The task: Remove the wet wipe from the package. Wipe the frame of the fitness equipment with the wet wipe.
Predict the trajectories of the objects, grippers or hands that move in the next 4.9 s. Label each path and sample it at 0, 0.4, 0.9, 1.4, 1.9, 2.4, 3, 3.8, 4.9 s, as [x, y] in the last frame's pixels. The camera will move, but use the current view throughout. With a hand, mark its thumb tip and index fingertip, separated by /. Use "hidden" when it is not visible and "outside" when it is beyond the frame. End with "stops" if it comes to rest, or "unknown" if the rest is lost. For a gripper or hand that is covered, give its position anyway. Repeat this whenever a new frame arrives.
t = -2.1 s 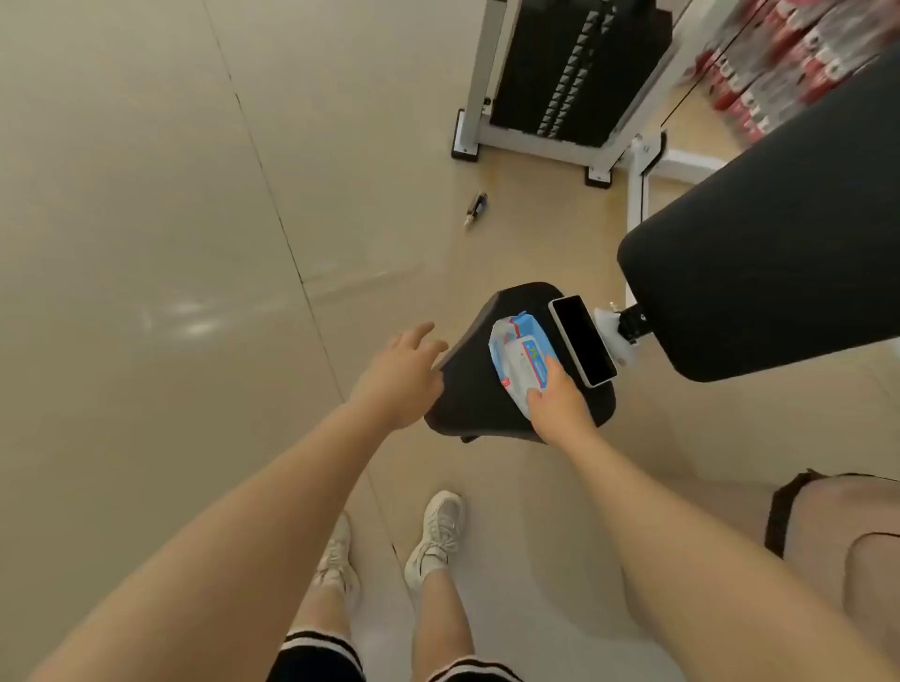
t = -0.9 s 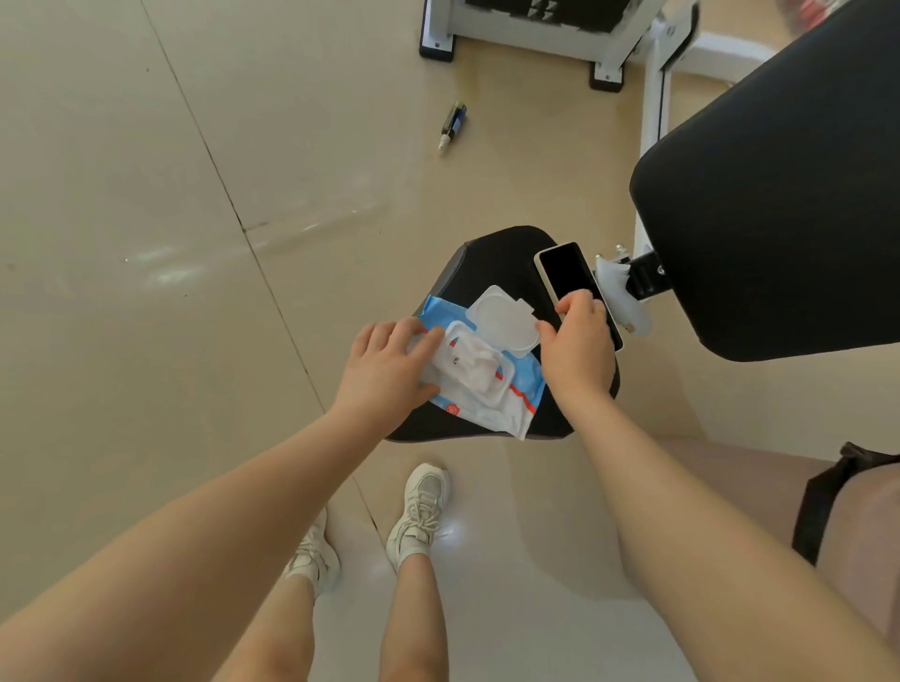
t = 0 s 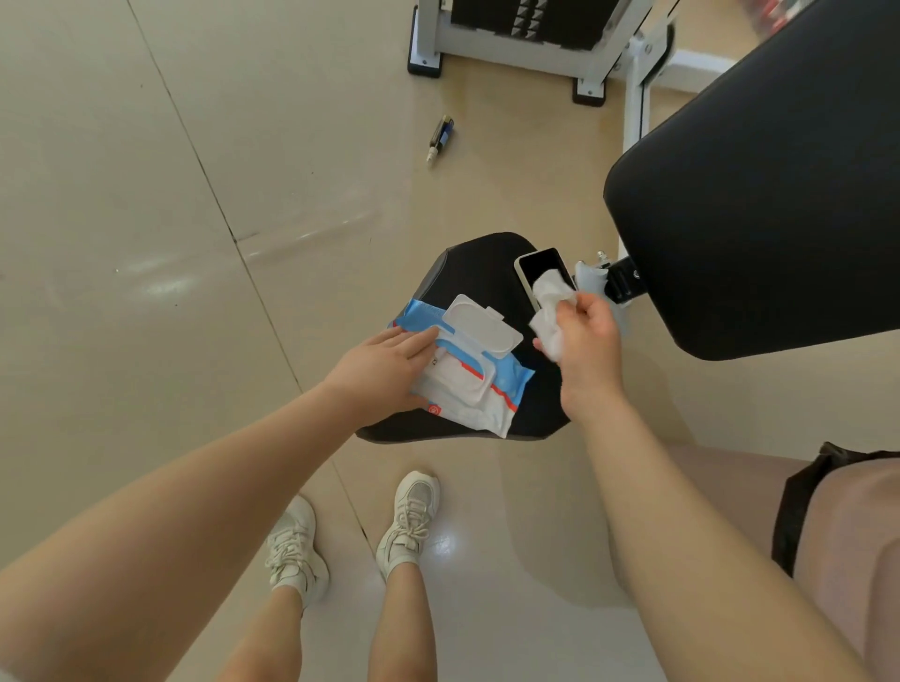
blue and white wet wipe package: [463, 370] [462, 352] [442, 336] [442, 336] hidden hidden hidden hidden hidden
white wet wipe: [551, 312] [458, 405] [164, 531] hidden hidden hidden hidden hidden outside
left hand: [434, 387]/[448, 328] [430, 373]/[428, 306] [83, 502]/[79, 527] unknown
right hand: [555, 298]/[550, 297] [451, 373]/[446, 375] [131, 485]/[111, 507] unknown

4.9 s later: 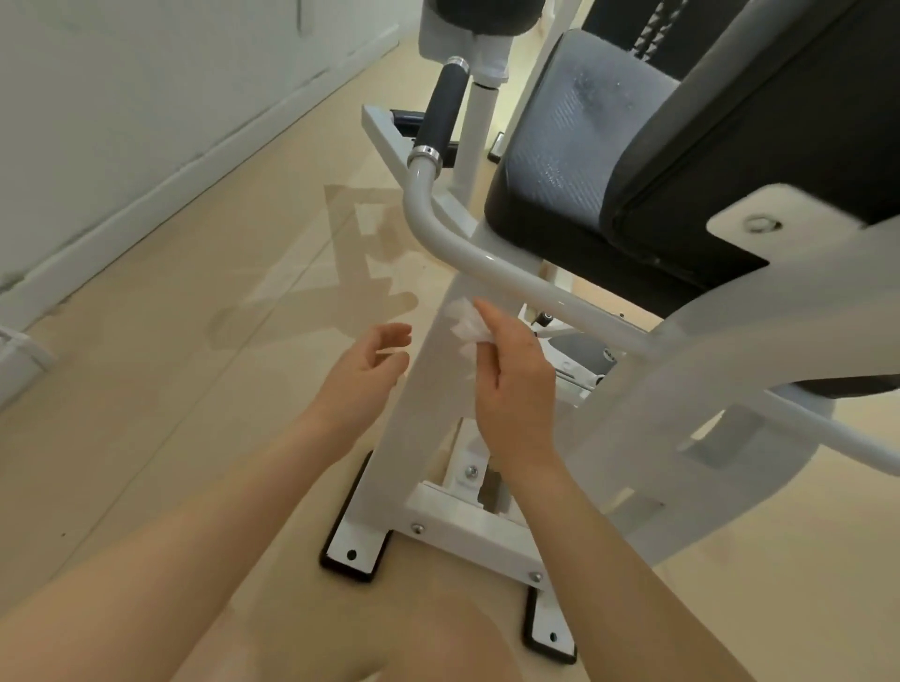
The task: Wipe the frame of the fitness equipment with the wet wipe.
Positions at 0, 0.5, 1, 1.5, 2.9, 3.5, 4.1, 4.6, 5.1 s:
white wet wipe: [471, 326] [439, 351] [446, 355] hidden [435, 297] [379, 404] [393, 429] [437, 345] [374, 471]
left hand: [402, 350]/[417, 323] [409, 388]/[422, 340] [416, 392]/[422, 339] [407, 380]/[431, 318] [377, 457]/[389, 397] [380, 479]/[394, 422] [373, 484]/[396, 425] [370, 483]/[400, 419] [351, 507]/[383, 449]
right hand: [484, 331]/[479, 295] [433, 373]/[439, 314] [469, 377]/[450, 345] [454, 303]/[478, 244] [433, 334]/[435, 309] [393, 429]/[385, 394] [408, 462]/[401, 424] [436, 395]/[445, 352] [394, 506]/[384, 466]

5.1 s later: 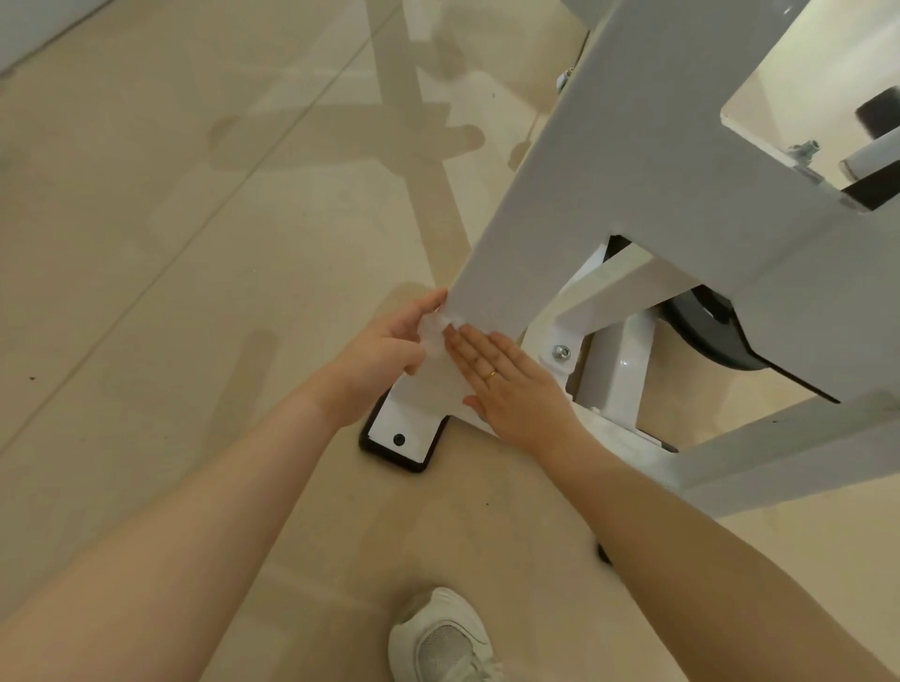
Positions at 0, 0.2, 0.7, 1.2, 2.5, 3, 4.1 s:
white wet wipe: [440, 333] [479, 278] [449, 298] [457, 300] [421, 321] [413, 314] [402, 418]
left hand: [415, 372]/[457, 300] [416, 363]/[470, 293] [404, 374]/[436, 325] [394, 383]/[434, 327] [366, 409]/[378, 373] [361, 436]/[386, 400] [376, 447]/[388, 407]
right hand: [465, 383]/[454, 328] [489, 334]/[492, 266] [467, 349]/[460, 291] [478, 349]/[473, 292] [421, 364]/[423, 327] [431, 351]/[418, 323] [441, 446]/[425, 433]

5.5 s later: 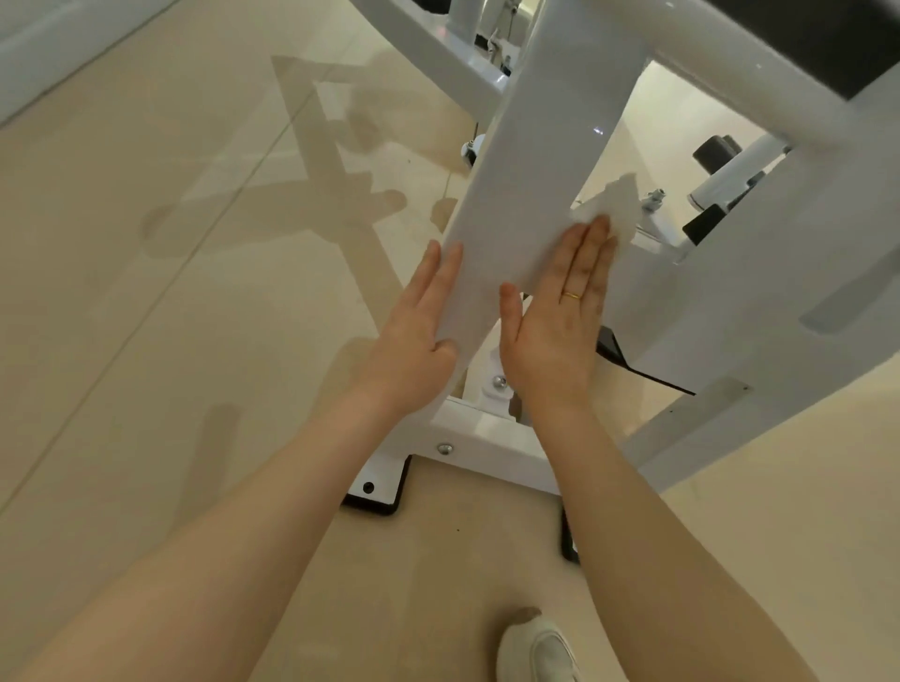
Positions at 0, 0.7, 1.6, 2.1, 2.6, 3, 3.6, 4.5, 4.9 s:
white wet wipe: [610, 211] [612, 207] [638, 196] [582, 234] [558, 246] [467, 311] [471, 364] [460, 401] [487, 409]
left hand: [436, 340]/[450, 237] [429, 335]/[435, 241] [452, 304]/[505, 220] [444, 299]/[503, 220] [414, 366]/[456, 304] [400, 387]/[424, 317] [404, 394]/[423, 325] [406, 438]/[421, 385] [407, 437]/[425, 382]
right hand: [510, 269]/[588, 225] [530, 268]/[585, 226] [558, 255]/[611, 221] [552, 318]/[570, 254] [538, 324]/[541, 263] [460, 390]/[459, 327] [433, 410]/[449, 361] [446, 451]/[458, 406] [472, 470]/[477, 409]

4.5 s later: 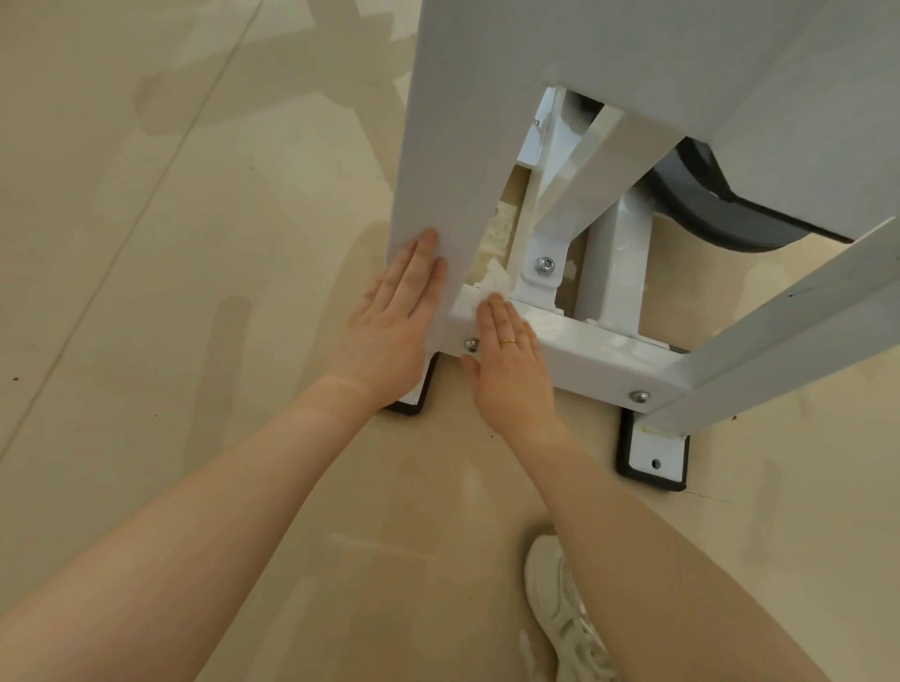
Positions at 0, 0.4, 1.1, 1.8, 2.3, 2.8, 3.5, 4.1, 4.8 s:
white wet wipe: [488, 287] [523, 298] [602, 311] [517, 295] [533, 309] [469, 286] [479, 285] [667, 346] [587, 362]
left hand: [411, 325]/[433, 262] [412, 324]/[438, 258] [416, 350]/[436, 278] [413, 329]/[445, 264] [411, 320]/[449, 269] [424, 300]/[453, 270] [425, 310]/[449, 265] [490, 360]/[536, 308] [492, 384]/[508, 317]
right hand: [470, 347]/[486, 293] [502, 370]/[510, 298] [593, 384]/[596, 317] [495, 337]/[503, 294] [536, 386]/[520, 328] [478, 338]/[461, 302] [493, 354]/[473, 299] [672, 399]/[660, 346] [650, 409]/[615, 374]

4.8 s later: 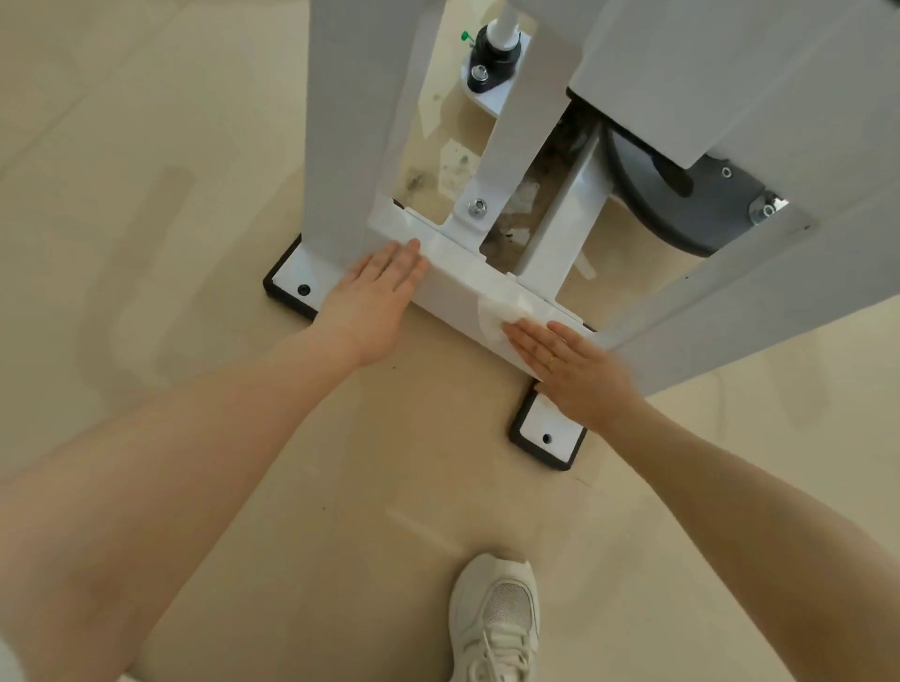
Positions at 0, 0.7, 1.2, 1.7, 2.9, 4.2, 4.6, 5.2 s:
white wet wipe: [502, 319] [486, 334] [653, 328] [747, 300] outside outside outside [840, 53]
left hand: [389, 301]/[420, 240] [380, 332]/[405, 265] [490, 334]/[537, 275] [729, 214]/outside [863, 124]/outside [726, 199]/[870, 76] [727, 185]/[850, 83] [603, 78]/outside
right hand: [548, 377]/[527, 339] [524, 384]/[503, 344] [665, 388]/[672, 333] [659, 360]/[749, 307] outside outside [825, 282]/outside [846, 175]/[844, 73]

